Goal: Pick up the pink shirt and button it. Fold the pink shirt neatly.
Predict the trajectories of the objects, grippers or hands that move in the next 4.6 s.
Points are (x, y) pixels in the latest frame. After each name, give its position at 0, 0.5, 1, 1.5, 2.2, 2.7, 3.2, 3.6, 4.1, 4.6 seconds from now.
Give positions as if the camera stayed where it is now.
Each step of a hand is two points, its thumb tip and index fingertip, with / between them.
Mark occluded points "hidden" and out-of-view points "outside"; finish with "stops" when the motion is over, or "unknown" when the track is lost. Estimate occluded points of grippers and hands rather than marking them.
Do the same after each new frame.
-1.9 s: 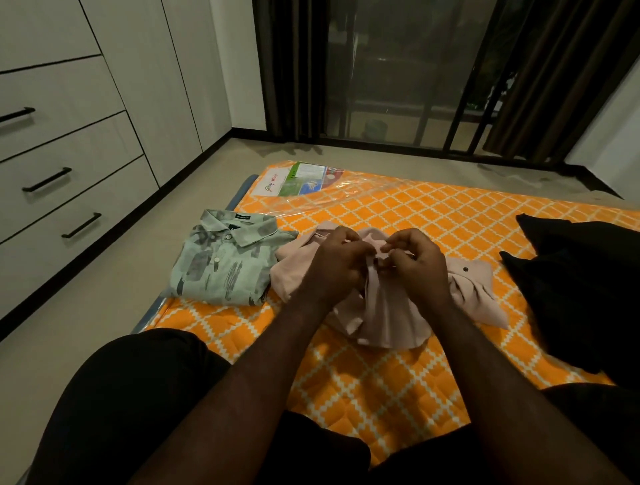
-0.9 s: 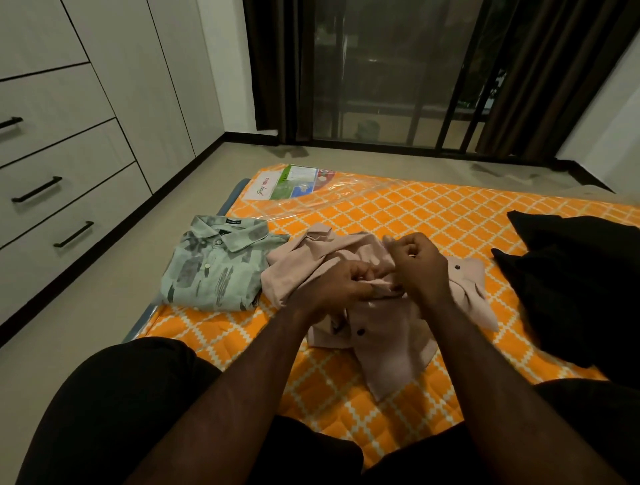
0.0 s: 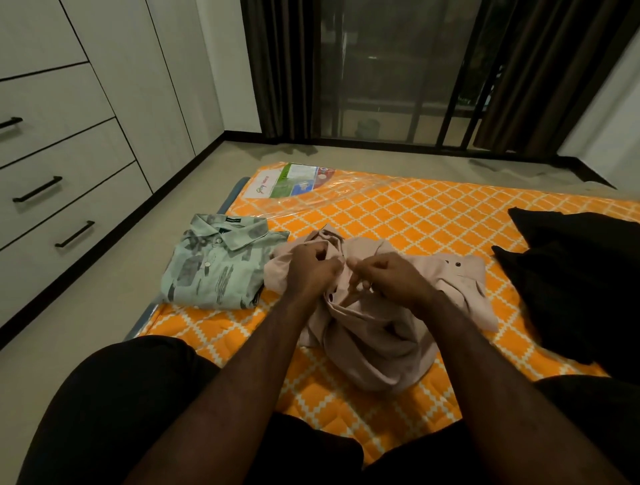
pink button-up shirt: (368, 318) (370, 313) (369, 319) (368, 320) (369, 322) (370, 328) (370, 330) (376, 223) outside outside
left hand: (342, 257)/(333, 265) (354, 252)/(361, 260) (315, 266)/(317, 262) (326, 278)/(337, 254) (321, 266)/(329, 262) (322, 276)/(328, 282) (316, 266)/(316, 279) (299, 47)/(304, 53) outside outside
right hand: (350, 261)/(353, 286) (383, 254)/(391, 245) (378, 271)/(386, 263) (380, 285)/(377, 273) (378, 250)/(372, 244) (373, 272)/(373, 268) (385, 268)/(387, 278) (424, 108)/(420, 118) outside outside

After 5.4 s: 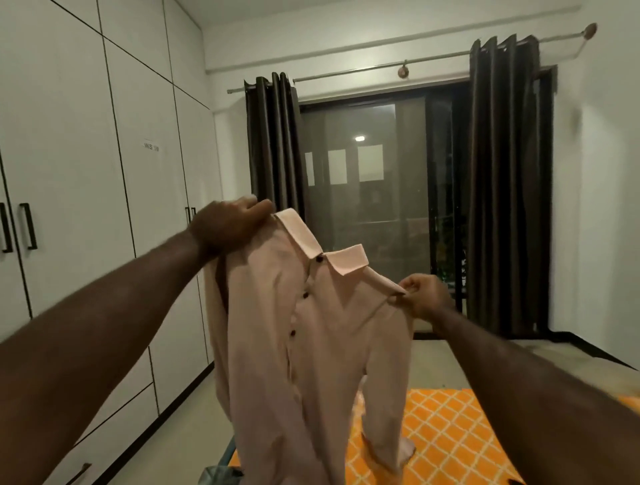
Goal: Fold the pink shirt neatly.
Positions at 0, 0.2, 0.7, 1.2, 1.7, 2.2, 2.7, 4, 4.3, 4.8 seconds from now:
pink button-up shirt: (300, 350) (335, 353) (360, 337) (361, 334) (373, 334) (377, 342) (386, 340) (384, 469) (382, 480) (385, 469)
left hand: (271, 221)/(265, 213) (283, 262)/(275, 244) (237, 274)/(245, 270) (252, 255)/(260, 249) (277, 272)/(279, 264) (275, 265)/(278, 265) (310, 264)/(317, 264) outside outside outside
right hand: (388, 305)/(398, 297) (428, 265)/(425, 260) (443, 235)/(435, 231) (455, 239)/(450, 236) (457, 254)/(458, 248) (466, 264)/(467, 265) (450, 261)/(451, 261) outside outside outside

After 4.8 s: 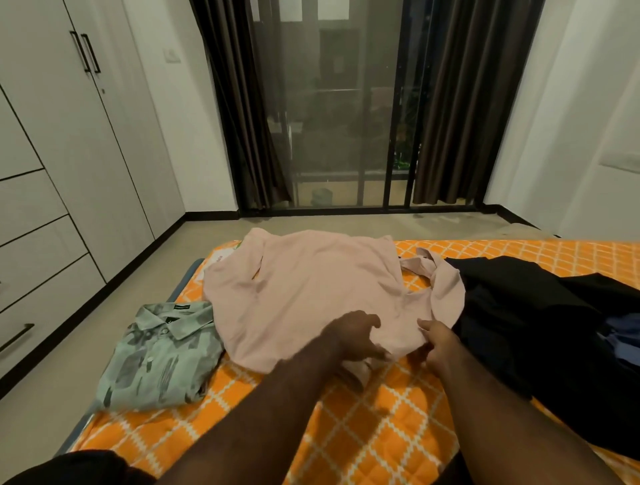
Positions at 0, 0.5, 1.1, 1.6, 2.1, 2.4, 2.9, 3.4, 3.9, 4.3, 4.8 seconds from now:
pink button-up shirt: (325, 292) (323, 298) (314, 296) (306, 302) (299, 300) (293, 301) (301, 311) (309, 329) (316, 336) (310, 328) (304, 317)
left hand: (386, 355)/(375, 324) (387, 367)/(386, 358) (374, 282)/(367, 294) (314, 285)/(305, 283) (301, 300)/(297, 296) (334, 392)/(336, 374) (344, 368)/(335, 367) (345, 289)/(345, 279) (355, 259)/(352, 256) (325, 262)/(320, 262) (304, 336)/(298, 314)
right hand: (412, 321)/(413, 331) (412, 317)/(414, 320) (403, 305)/(405, 296) (318, 347)/(305, 325) (349, 363)/(340, 340) (343, 357)/(335, 338) (354, 369)/(336, 363) (383, 267)/(378, 268) (360, 238)/(361, 240) (336, 254)/(337, 249) (318, 335)/(322, 318)

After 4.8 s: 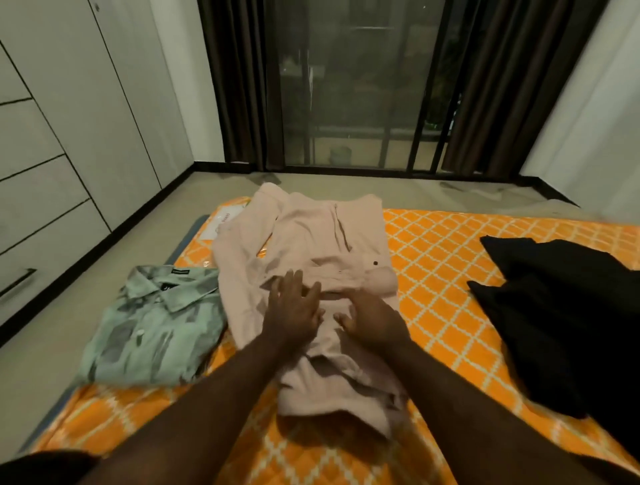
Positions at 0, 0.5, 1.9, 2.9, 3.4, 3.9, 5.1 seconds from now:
pink button-up shirt: (320, 285) (320, 285) (320, 317) (321, 310) (313, 315) (317, 303) (314, 295)
left hand: (320, 313)/(314, 288) (325, 379)/(321, 347) (352, 282)/(343, 284) (372, 271)/(363, 293) (349, 259)/(357, 286) (354, 276)/(351, 303) (265, 340)/(245, 331)
right hand: (336, 316)/(342, 296) (322, 406)/(330, 347) (400, 226)/(397, 230) (419, 172)/(410, 152) (366, 226)/(377, 230) (369, 302)/(401, 290) (310, 380)/(312, 333)

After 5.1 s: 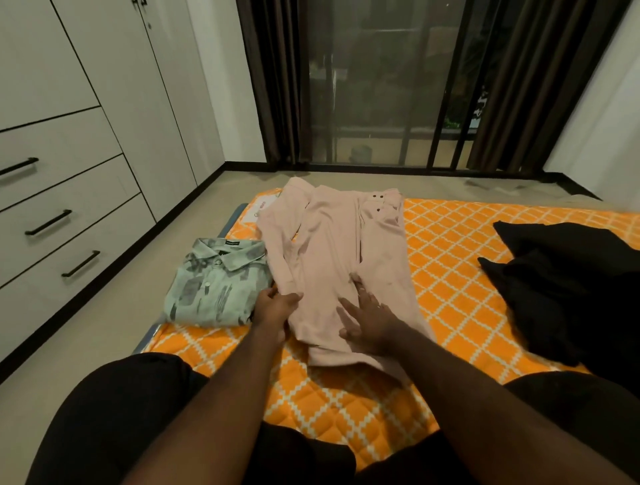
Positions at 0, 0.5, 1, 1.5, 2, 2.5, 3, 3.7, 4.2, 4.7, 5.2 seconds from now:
pink button-up shirt: (340, 270) (335, 270) (347, 269) (358, 269) (359, 276) (353, 279) (347, 255) (348, 270) (351, 266) (367, 268) (365, 272)
left hand: (303, 296)/(285, 291) (296, 269)/(304, 269) (319, 275)/(322, 249) (356, 274)/(366, 264) (347, 277)/(373, 283) (314, 262)/(314, 283) (314, 208)/(308, 196) (319, 226)/(313, 220) (331, 222)/(322, 217) (359, 227)/(344, 211) (357, 255)/(339, 259)
right hand: (339, 329)/(340, 294) (347, 300)/(344, 283) (350, 290)/(355, 271) (344, 304)/(355, 271) (344, 334)/(347, 285) (370, 273)/(362, 269) (322, 205)/(320, 195) (327, 208)/(335, 207) (316, 189)/(324, 193) (366, 200)/(365, 202) (349, 231)/(356, 233)

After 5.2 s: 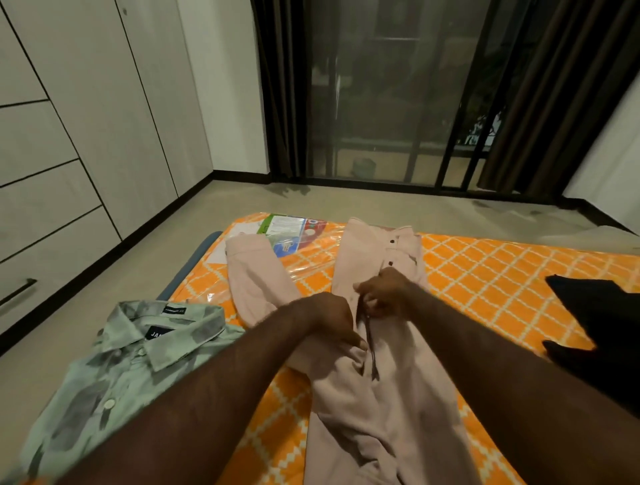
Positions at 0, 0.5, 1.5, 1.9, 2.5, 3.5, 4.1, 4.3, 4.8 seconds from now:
pink button-up shirt: (378, 360) (379, 371) (392, 419) (388, 425) (365, 380) (387, 371) (385, 357) (386, 349) (388, 387)
left hand: (367, 337)/(339, 335) (381, 332)/(375, 333) (389, 398)/(359, 391) (364, 396)/(343, 408) (302, 300)/(301, 304) (376, 262)/(376, 272) (372, 271)/(377, 259) (377, 276)/(371, 258) (371, 321)/(356, 313)
right hand: (354, 289)/(364, 293) (359, 311)/(352, 319) (383, 371)/(389, 363) (412, 372)/(407, 356) (292, 272)/(296, 292) (410, 177)/(386, 178) (400, 223)/(388, 215) (386, 213)/(383, 214) (394, 285)/(399, 301)

